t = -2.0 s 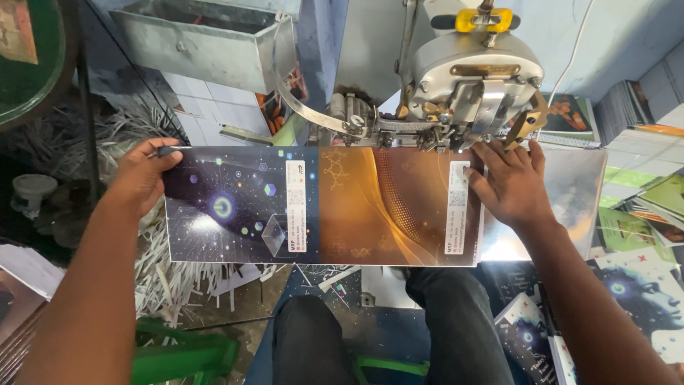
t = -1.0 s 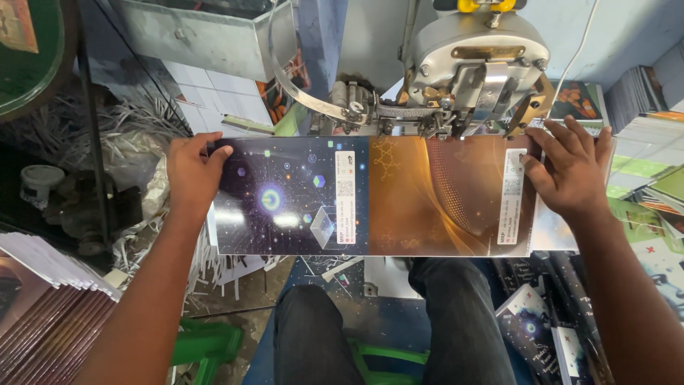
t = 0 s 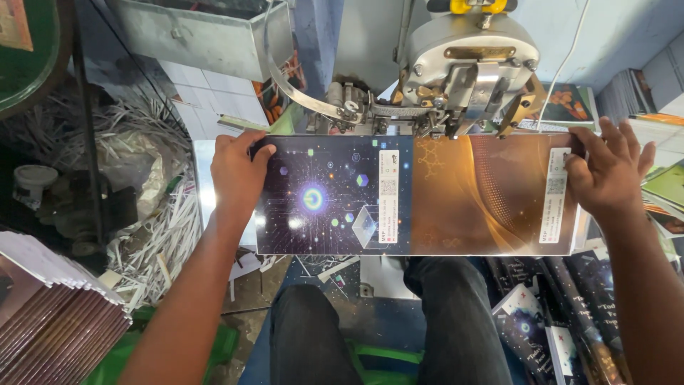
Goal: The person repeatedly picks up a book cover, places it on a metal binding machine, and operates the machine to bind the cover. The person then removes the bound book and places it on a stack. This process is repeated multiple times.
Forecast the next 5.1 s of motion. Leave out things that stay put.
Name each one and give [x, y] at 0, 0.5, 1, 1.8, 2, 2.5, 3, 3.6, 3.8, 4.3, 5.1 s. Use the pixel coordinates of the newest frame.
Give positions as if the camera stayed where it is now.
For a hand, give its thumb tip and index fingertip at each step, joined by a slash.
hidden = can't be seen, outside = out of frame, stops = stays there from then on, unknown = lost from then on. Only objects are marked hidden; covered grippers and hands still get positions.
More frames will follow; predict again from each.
navy and brown glossy booklet: [415, 195] [431, 196] [475, 196] [509, 194] [524, 195] [544, 197] [574, 197] [588, 192] [597, 195] [608, 193] [679, 223]
left hand: [271, 149]/[260, 133] [286, 154]/[275, 145] [325, 164]/[319, 146] [360, 168]/[358, 147] [375, 168]/[374, 147] [391, 169]/[390, 148] [414, 178]/[417, 150] [432, 177]/[435, 149] [433, 178]/[435, 149] [436, 181]/[438, 152] [439, 186]/[437, 153]
right hand: [570, 162]/[575, 134] [547, 157]/[552, 135] [507, 157]/[515, 140] [474, 161]/[479, 130] [491, 160]/[493, 130] [484, 165]/[489, 130] [481, 165]/[488, 133] [498, 166]/[508, 138] [505, 171]/[517, 133] [595, 194]/[570, 138] outside

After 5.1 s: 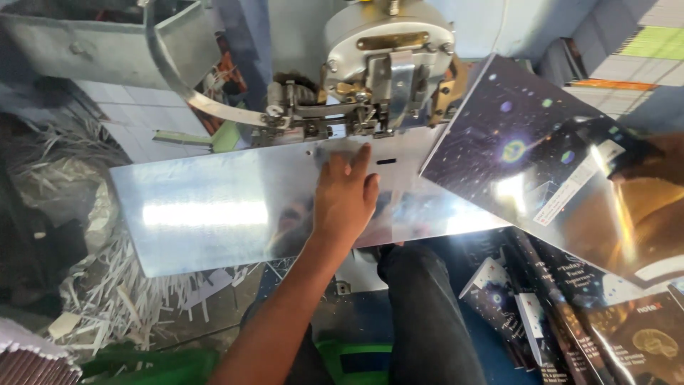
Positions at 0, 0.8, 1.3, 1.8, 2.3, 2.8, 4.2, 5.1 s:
navy and brown glossy booklet: [586, 187] outside [665, 303] [679, 310] [679, 310] [679, 310] hidden hidden
left hand: [376, 178]/[369, 145] [382, 177]/[375, 145] [380, 177]/[374, 144] [379, 178]/[372, 146] [369, 185]/[365, 148] [322, 185]/[318, 185] [99, 284]/[82, 268] outside
right hand: [620, 193]/[620, 168] outside [667, 321]/[667, 284] [647, 270]/[674, 239] [573, 180]/[600, 143] [439, 164]/[434, 135] [208, 192]/[210, 151] [203, 196]/[201, 153]

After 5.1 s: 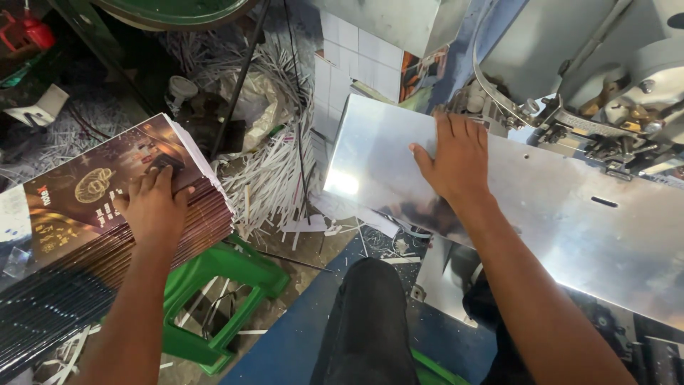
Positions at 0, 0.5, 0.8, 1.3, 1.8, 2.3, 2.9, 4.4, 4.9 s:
navy and brown glossy booklet: [59, 209] [88, 210] [132, 207] [151, 209] [160, 202] [163, 200] [172, 197] [239, 173] [235, 159]
left hand: [187, 192]/[166, 169] [216, 202]/[212, 178] [264, 217]/[262, 191] [302, 231]/[283, 196] [244, 148]/[220, 123] [232, 148]/[215, 137] [237, 128]/[224, 113] [94, 204]/[94, 211] [35, 229]/[37, 206]
right hand: [413, 148]/[437, 111] [407, 147]/[423, 114] [324, 184]/[330, 164] [303, 191]/[313, 175] [306, 196]/[309, 179] [306, 197]/[318, 169] [321, 184]/[315, 179] [396, 157]/[387, 151] [398, 146]/[392, 147]

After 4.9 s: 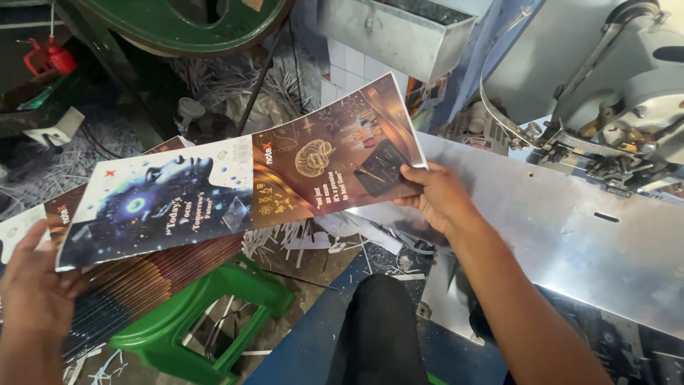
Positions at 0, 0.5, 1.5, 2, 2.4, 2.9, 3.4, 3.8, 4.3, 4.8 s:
navy and brown glossy booklet: [252, 182] [252, 182] [242, 157] [302, 148] [326, 157] [353, 166] [398, 186] [425, 192] [452, 198] [455, 202]
left hand: [47, 251]/[48, 228] [85, 252]/[72, 247] [44, 126]/[43, 120] [147, 71]/[143, 57] [197, 70]/[198, 62] [239, 89]/[240, 81] [291, 104]/[294, 95] [317, 111]/[320, 100] [339, 115]/[341, 105] [345, 117]/[346, 108]
right hand: [406, 167]/[400, 168] [420, 157]/[401, 166] [450, 181]/[440, 171] [481, 173]/[473, 165] [494, 171]/[483, 165] [510, 174]/[522, 192] [569, 191]/[577, 222] [606, 205]/[616, 224] [641, 213]/outside [642, 227]/[664, 201]

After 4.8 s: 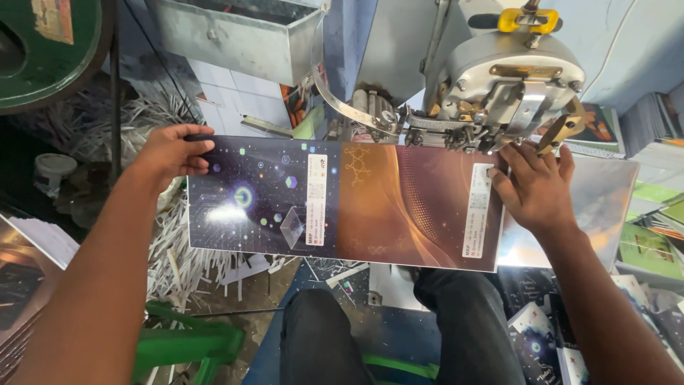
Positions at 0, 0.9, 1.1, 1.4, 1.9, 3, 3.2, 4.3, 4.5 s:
navy and brown glossy booklet: [341, 201] [364, 203] [379, 203] [392, 205] [416, 208] [446, 211] [447, 211] [503, 213] [506, 213]
left hand: [210, 146]/[211, 134] [232, 150]/[207, 141] [248, 153]/[218, 137] [258, 153]/[229, 138] [278, 162]/[259, 144] [306, 164]/[287, 147] [307, 165]/[288, 147] [364, 172]/[349, 150] [367, 172]/[350, 150]
right hand: [494, 177]/[505, 149] [520, 180]/[530, 153] [539, 179]/[549, 157] [551, 178]/[564, 155] [576, 182]/[584, 158] [614, 179]/[621, 156] [613, 181]/[617, 161] [511, 174]/[517, 150] [516, 174]/[522, 150]

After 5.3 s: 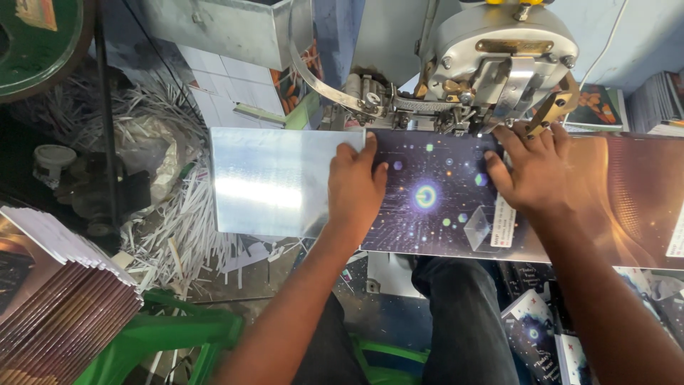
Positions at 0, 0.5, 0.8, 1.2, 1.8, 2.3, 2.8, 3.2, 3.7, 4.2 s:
navy and brown glossy booklet: [531, 197] [554, 198] [555, 198] [582, 199] [608, 201] [616, 202] [629, 204] [626, 207] [673, 228] outside
left hand: [384, 167]/[372, 138] [402, 169]/[392, 139] [404, 170]/[394, 140] [424, 178]/[417, 138] [446, 190]/[447, 153] [450, 190]/[453, 153] [455, 190]/[457, 153] [456, 193]/[454, 150] [459, 199]/[455, 154] [456, 198]/[452, 155]
right hand: [489, 157]/[499, 130] [513, 156]/[521, 132] [514, 158]/[523, 133] [481, 163]/[492, 134] [507, 165]/[520, 134] [512, 164]/[523, 132] [610, 194]/[594, 132] [656, 199]/[631, 142] outside outside

